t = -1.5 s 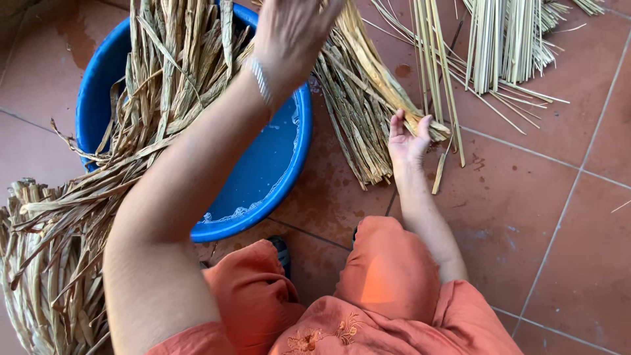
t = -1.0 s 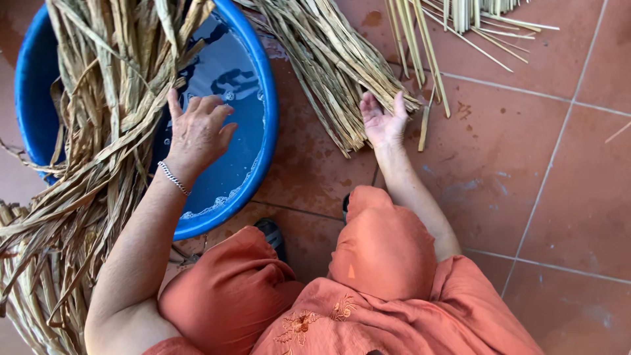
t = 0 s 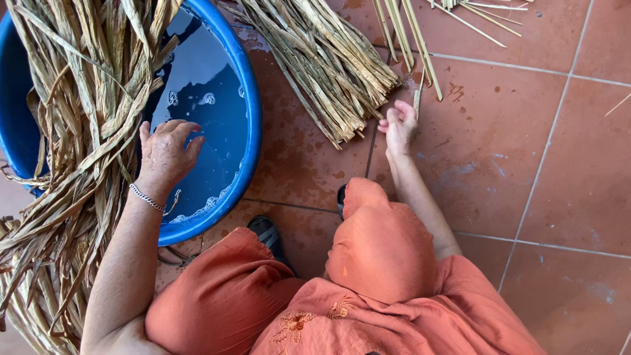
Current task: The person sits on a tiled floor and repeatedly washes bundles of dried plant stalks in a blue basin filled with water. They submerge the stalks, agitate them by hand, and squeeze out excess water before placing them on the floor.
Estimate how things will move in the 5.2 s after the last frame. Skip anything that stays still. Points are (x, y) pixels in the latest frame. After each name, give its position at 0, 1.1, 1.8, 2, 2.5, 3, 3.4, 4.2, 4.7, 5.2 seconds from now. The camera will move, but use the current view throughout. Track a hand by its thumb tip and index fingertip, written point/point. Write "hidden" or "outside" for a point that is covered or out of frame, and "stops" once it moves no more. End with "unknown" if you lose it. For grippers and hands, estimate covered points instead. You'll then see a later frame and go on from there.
bunch of long tan plant stalks: hidden (193, 106) (257, 150) (262, 142) (240, 149) (243, 123) (260, 100) (260, 120) (280, 141) (257, 137)
left hand: (200, 140)/(198, 132) (198, 135)/(193, 117) (223, 115)/(224, 118) (233, 105)/(246, 108) (228, 107)/(238, 122) (238, 98)/(252, 113) (248, 100)/(250, 108) (244, 157)/(246, 157) (182, 117)/(178, 113) (241, 160)/(240, 153)
right hand: (389, 111)/(395, 103) (261, 111)/(262, 104) (238, 99)/(237, 97) (235, 99)/(235, 102) (226, 94)/(221, 102) (243, 56)/(239, 66) outside (216, 31)/(214, 22) (237, 73)/(244, 72) (222, 78)/(222, 78)

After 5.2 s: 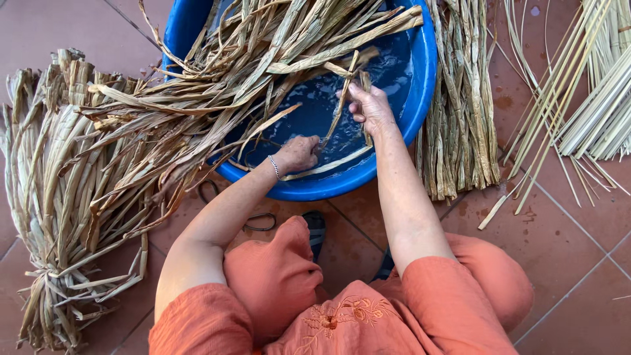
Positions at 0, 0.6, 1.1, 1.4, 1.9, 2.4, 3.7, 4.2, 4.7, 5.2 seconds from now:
bunch of long tan plant stalks: (340, 148) (342, 147) (344, 148) (342, 150) (338, 153) (338, 139) (354, 126) (333, 130) (360, 153) (378, 124)
left hand: (312, 156)/(314, 149) (343, 103)/(348, 108) (344, 102)/(347, 105) (346, 115)/(345, 118) (327, 112)/(328, 115) (336, 116)/(339, 125) (301, 141)/(297, 142) (282, 144)/(287, 143) (344, 88)/(343, 64) (361, 126)/(352, 129)
right hand: (352, 86)/(349, 85) (343, 102)/(348, 96) (351, 87)/(345, 93) (348, 88)/(349, 98) (324, 104)/(331, 104) (361, 84)/(349, 94) (504, 34)/(481, 36) (370, 62)/(366, 67) (390, 65)/(385, 73) (463, 61)/(450, 66)

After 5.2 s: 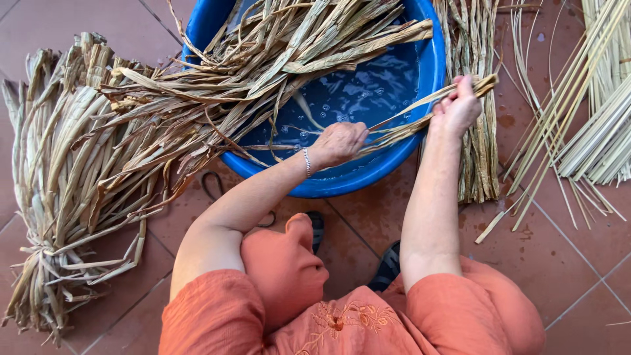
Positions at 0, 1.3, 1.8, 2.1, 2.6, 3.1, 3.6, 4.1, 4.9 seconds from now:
bunch of long tan plant stalks: (385, 133) (353, 106) (329, 132) (333, 141) (331, 139) (345, 136) (346, 127) (331, 155) (336, 153)
left hand: (368, 134)/(358, 136) (312, 104)/(318, 83) (290, 133)/(289, 136) (336, 112)/(333, 106) (352, 112)/(345, 119) (338, 139)/(329, 141) (304, 146)/(298, 147) (316, 100)/(314, 78) (319, 62)/(313, 54)
right hand: (470, 77)/(458, 81) (423, 44)/(415, 54) (358, 95)/(361, 94) (352, 97)/(357, 96) (364, 86)/(356, 92) (417, 55)/(407, 62) (450, 54)/(436, 60) (396, 77)/(376, 96) (367, 91)/(361, 101)

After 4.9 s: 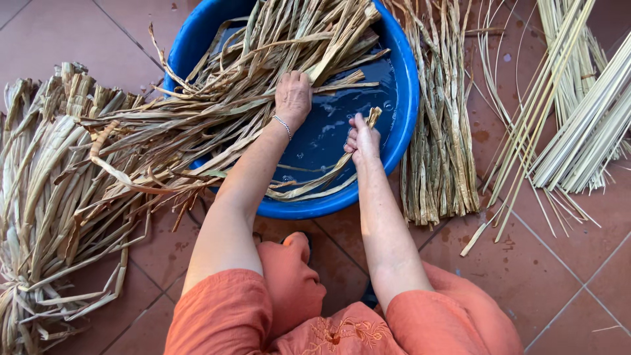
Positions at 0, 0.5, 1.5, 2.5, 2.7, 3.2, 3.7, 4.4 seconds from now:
bunch of long tan plant stalks: (330, 174) (319, 160) (316, 159) (323, 166) (322, 167) (324, 163) (344, 134) (352, 118)
left hand: (311, 87)/(306, 80) (308, 145)/(307, 154) (308, 149)/(313, 157) (348, 123)/(351, 133) (346, 120)/(349, 132) (349, 122)/(344, 135) (344, 133)/(341, 143) (331, 157)/(315, 112)
right hand: (359, 113)/(353, 123) (372, 112)/(365, 113) (355, 110)/(351, 110) (346, 112)/(346, 114) (347, 109)/(343, 114) (350, 114)/(350, 116) (420, 67)/(415, 69) (461, 58)/(447, 62)

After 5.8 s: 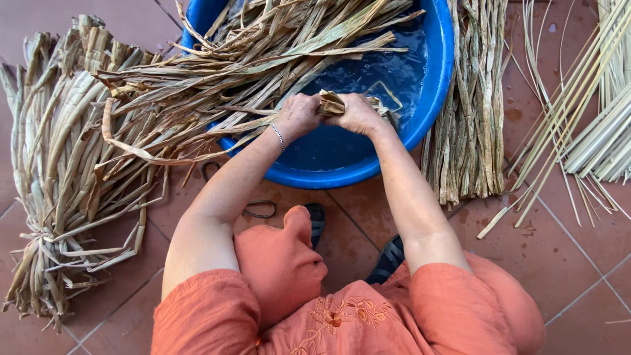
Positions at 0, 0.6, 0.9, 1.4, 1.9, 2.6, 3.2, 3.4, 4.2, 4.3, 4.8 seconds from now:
bunch of long tan plant stalks: (331, 104) (336, 117) (337, 113) (368, 125) (369, 122) (360, 110) (414, 102) (409, 109) (365, 117) (357, 128) (358, 145)
left hand: (323, 113)/(318, 106) (278, 149)/(279, 140) (295, 113)/(296, 109) (316, 72)/(312, 74) (322, 124)/(324, 118) (365, 99)/(358, 102) (307, 127)/(306, 124) (349, 121)/(355, 79) (313, 164)/(307, 149) (300, 170)/(301, 154) (321, 81)/(316, 70)
right hand: (327, 124)/(328, 106) (342, 125)/(341, 119) (337, 135)/(328, 100) (388, 80)/(385, 79) (382, 73)/(384, 74) (395, 59)/(393, 62) (536, 45)/(515, 53) (484, 41)/(464, 55) (443, 35)/(434, 34) (406, 58)/(403, 59) (392, 78)/(393, 83)

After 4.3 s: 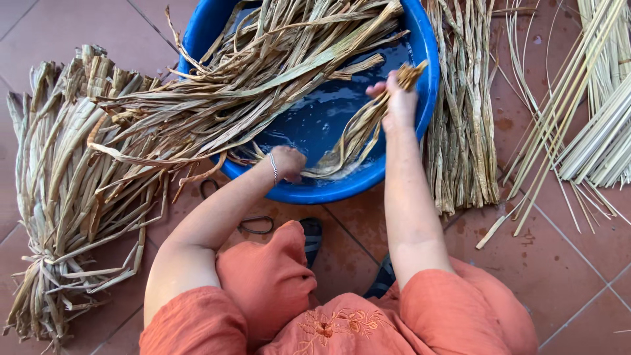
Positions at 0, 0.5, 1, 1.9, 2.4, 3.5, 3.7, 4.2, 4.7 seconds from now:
bunch of long tan plant stalks: (350, 140) (352, 157) (355, 144) (351, 151) (350, 150) (394, 105) (389, 98) (367, 122) (354, 136)
left hand: (297, 183)/(297, 168) (312, 97)/(308, 87) (314, 144)/(315, 135) (365, 118)/(360, 125) (359, 97)/(361, 110) (325, 134)/(320, 138) (299, 127)/(293, 128) (289, 157)/(289, 154) (290, 76)/(293, 65)
right hand: (393, 73)/(390, 74) (381, 92)/(383, 96) (388, 80)/(387, 79) (375, 91)/(377, 94) (361, 87)/(356, 92) (529, 40)/(523, 40) (548, 51)/(539, 49) (414, 69)/(413, 72) (385, 85)/(384, 87)

